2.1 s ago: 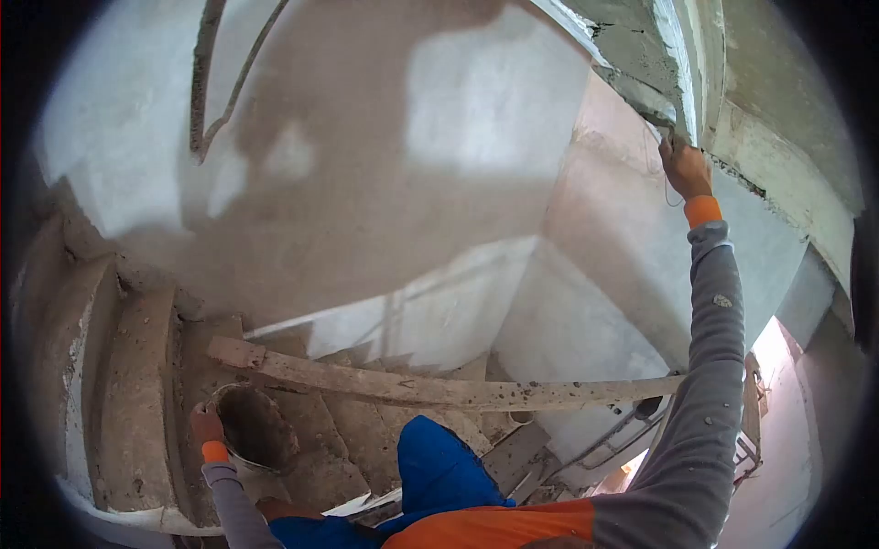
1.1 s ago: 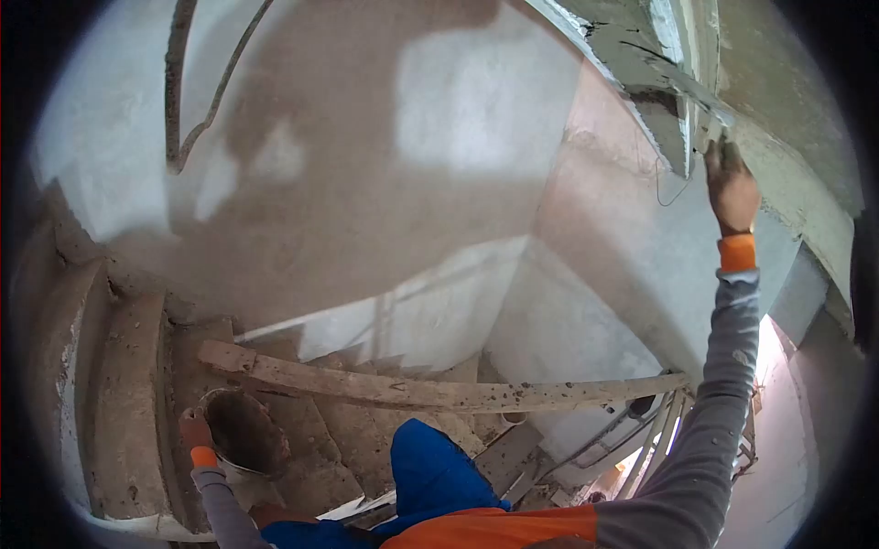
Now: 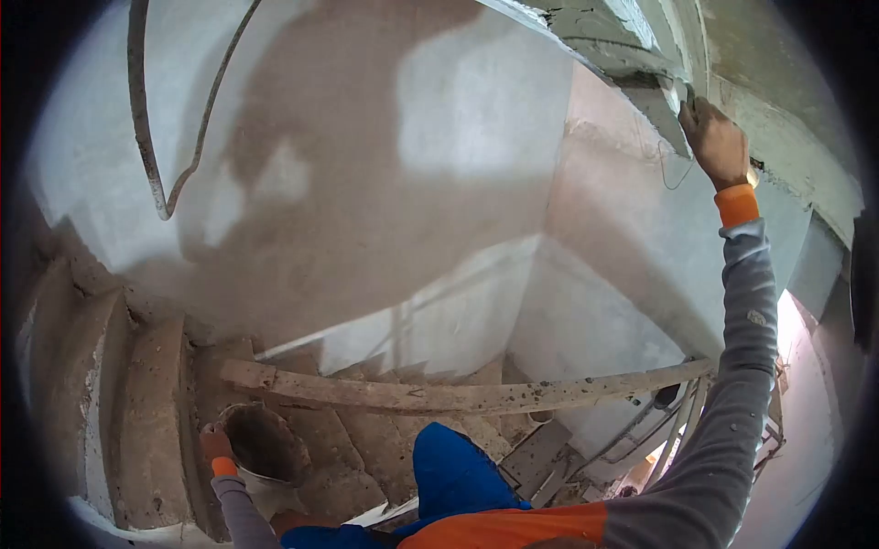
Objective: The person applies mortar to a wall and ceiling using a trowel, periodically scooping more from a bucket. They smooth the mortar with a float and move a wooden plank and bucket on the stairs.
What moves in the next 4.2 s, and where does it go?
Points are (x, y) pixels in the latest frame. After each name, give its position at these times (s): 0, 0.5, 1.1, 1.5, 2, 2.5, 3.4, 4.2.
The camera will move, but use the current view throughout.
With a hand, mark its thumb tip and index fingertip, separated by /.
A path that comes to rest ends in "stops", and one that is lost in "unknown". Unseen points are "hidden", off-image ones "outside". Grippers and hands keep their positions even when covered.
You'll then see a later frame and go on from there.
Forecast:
pointed metal trowel: (651, 65) (691, 75) (673, 169) (480, 341) (327, 462) (286, 477) (298, 486) (320, 448)
mortar bucket: (262, 443) (263, 442) (261, 448) (268, 449) (274, 460) (275, 467) (278, 463) (273, 454)
left hand: (215, 424)/(215, 434) (219, 426)/(214, 428) (215, 425)/(215, 434) (227, 430)/(221, 429) (230, 442)/(226, 450) (234, 451)/(233, 461) (241, 447)/(241, 454) (235, 448)/(230, 439)
right hand: (685, 110)/(697, 110) (699, 125)/(708, 113) (680, 194)/(695, 199) (507, 379)/(506, 379) (374, 474)/(374, 466) (326, 482)/(317, 474) (328, 461)/(324, 457) (365, 454)/(361, 445)

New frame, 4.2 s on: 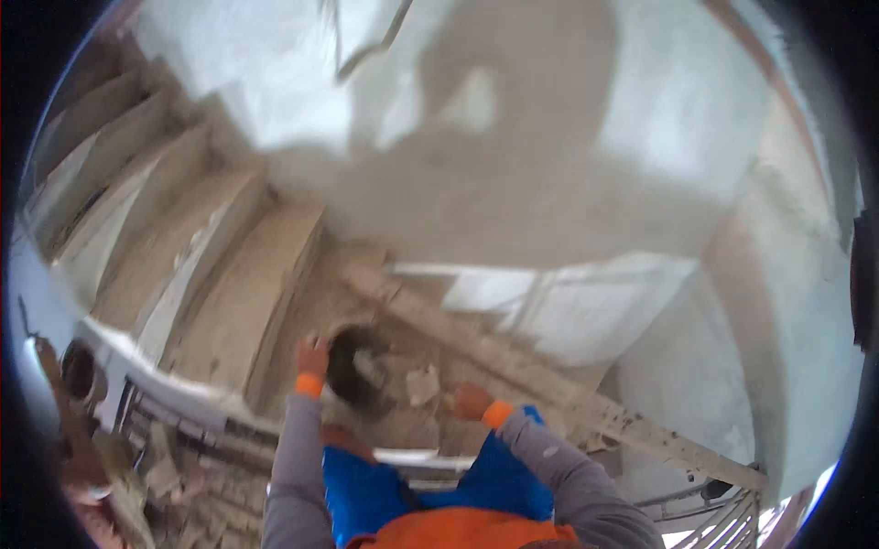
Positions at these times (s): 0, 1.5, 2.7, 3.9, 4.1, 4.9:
pointed metal trowel: (409, 382) hidden hidden (827, 151) (814, 116) hidden
left hand: (324, 347)/(323, 337) (336, 320)/(332, 320) (341, 317)/(336, 317) (333, 321)/(327, 322) (331, 319)/(324, 321) (332, 323)/(327, 330)

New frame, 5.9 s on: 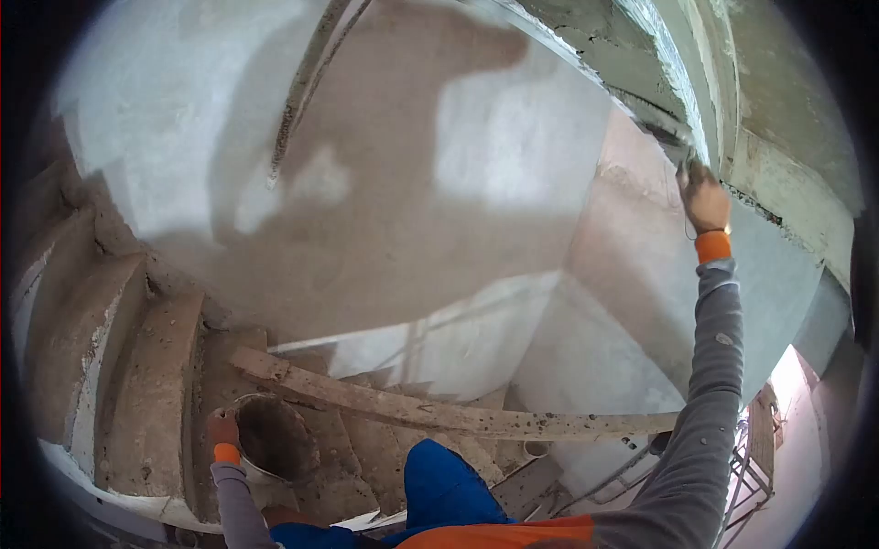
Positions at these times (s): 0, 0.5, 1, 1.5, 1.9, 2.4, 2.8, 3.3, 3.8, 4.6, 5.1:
pointed metal trowel: (668, 128) (685, 115) (599, 244) (365, 432) (313, 452) (280, 462) (280, 456) (299, 471) (293, 472) (322, 443) (441, 296)
mortar bucket: (273, 438) (279, 436) (277, 439) (280, 443) (278, 454) (280, 457) (285, 454) (287, 459) (287, 465) (270, 459) (266, 448)
left hand: (228, 410)/(226, 421) (236, 408)/(231, 418) (236, 410)/(229, 421) (243, 425)/(234, 418) (237, 431)/(229, 428) (246, 433)/(241, 439) (251, 430)/(248, 432) (253, 441)/(250, 441) (252, 447)/(249, 446) (232, 447)/(223, 445) (225, 431)/(223, 437)
right hand: (682, 167)/(694, 169) (695, 161)/(703, 163) (616, 286)/(625, 276) (399, 454)/(405, 440) (359, 463)/(346, 447) (320, 467)/(314, 461) (322, 462)/(315, 455) (335, 469)/(327, 461) (320, 455)/(311, 453) (360, 479)/(351, 458) (505, 360)/(511, 334)

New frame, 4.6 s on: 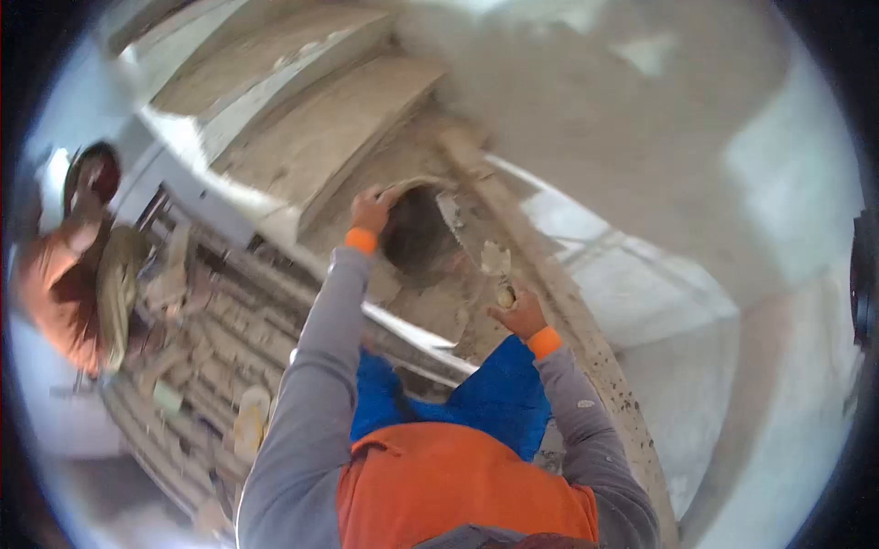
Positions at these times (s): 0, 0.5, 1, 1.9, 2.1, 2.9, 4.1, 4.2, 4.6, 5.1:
pointed metal trowel: (488, 251) (728, 218) hidden hidden hidden hidden hidden hidden hidden hidden
mortar bucket: (422, 231) (426, 220) (442, 231) stops
left hand: (396, 196)/(386, 190) (400, 179)/(391, 184) (435, 184)/(425, 181) (437, 197)/(426, 194) (434, 198)/(423, 194) (428, 193)/(418, 189) stops
right hand: (490, 308)/(499, 285) (725, 323)/(744, 308) unknown

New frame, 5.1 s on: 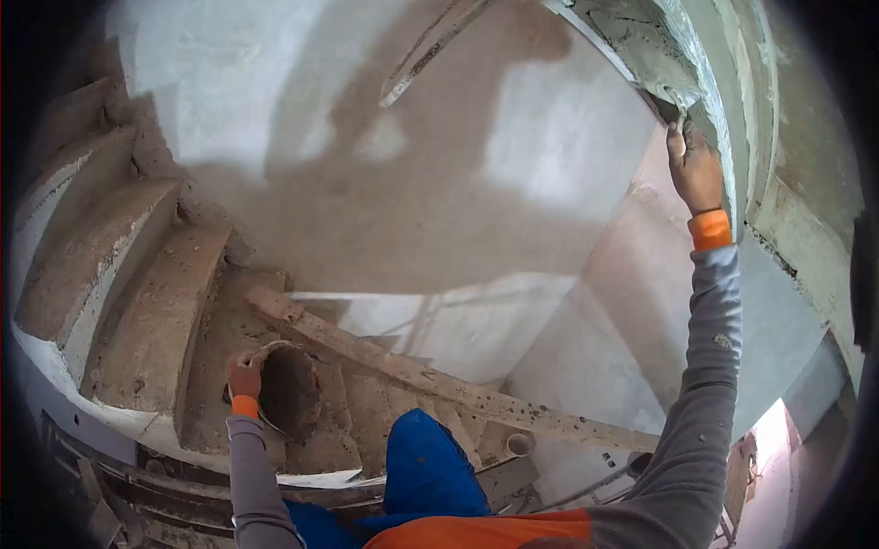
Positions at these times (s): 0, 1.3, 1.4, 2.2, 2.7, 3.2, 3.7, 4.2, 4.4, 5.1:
pointed metal trowel: (666, 73) (706, 99) (725, 119) (651, 182) (342, 391) (288, 406) (282, 423) (312, 396) (361, 358) (626, 103)
left hand: (256, 356)/(250, 357) (259, 364)/(253, 363) (257, 362)/(251, 362) (255, 358)/(246, 357) (259, 372)/(248, 366) (252, 378)/(247, 378) (252, 385)/(246, 385) (240, 370)/(236, 375) (238, 376)/(239, 364) (262, 353)/(254, 356)
right hand: (674, 129)/(681, 134) (701, 150)/(710, 158) (719, 172)/(724, 176) (660, 224)/(670, 220) (385, 397)/(389, 387) (313, 395)/(312, 392) (310, 414)/(309, 410) (348, 422)/(346, 407) (392, 387)/(394, 371) (660, 180)/(673, 173)

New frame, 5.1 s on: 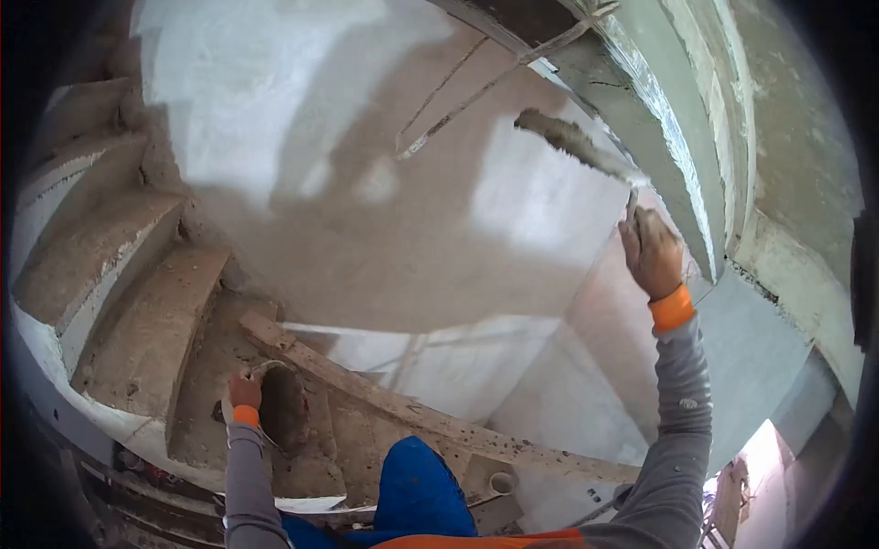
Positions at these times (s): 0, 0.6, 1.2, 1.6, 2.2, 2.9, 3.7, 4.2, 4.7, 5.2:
pointed metal trowel: (597, 158) (623, 143) (648, 143) (683, 149) (610, 147) (660, 186) (293, 422) (285, 437) (276, 448) (292, 440)
mortar bucket: (279, 406) (276, 405) (282, 412) (280, 409) (281, 409) (278, 411) (279, 424) stops
left hand: (257, 373)/(249, 376) (250, 374)/(244, 374) (261, 379)/(253, 379) (254, 377)/(248, 376) (256, 375)/(250, 378) (252, 390)/(251, 382) (254, 399)/(251, 401) (248, 406)/(249, 400) (248, 399)/(248, 398) (245, 397)/(242, 394)
right hand: (625, 223)/(637, 216) (625, 202)/(640, 207) (637, 193)/(650, 204) (668, 204)/(674, 208) (617, 193)/(630, 200) (642, 231)/(651, 245) (330, 422)/(328, 416) (306, 429)/(308, 429) (315, 454)/(317, 443) (330, 433)/(330, 419)

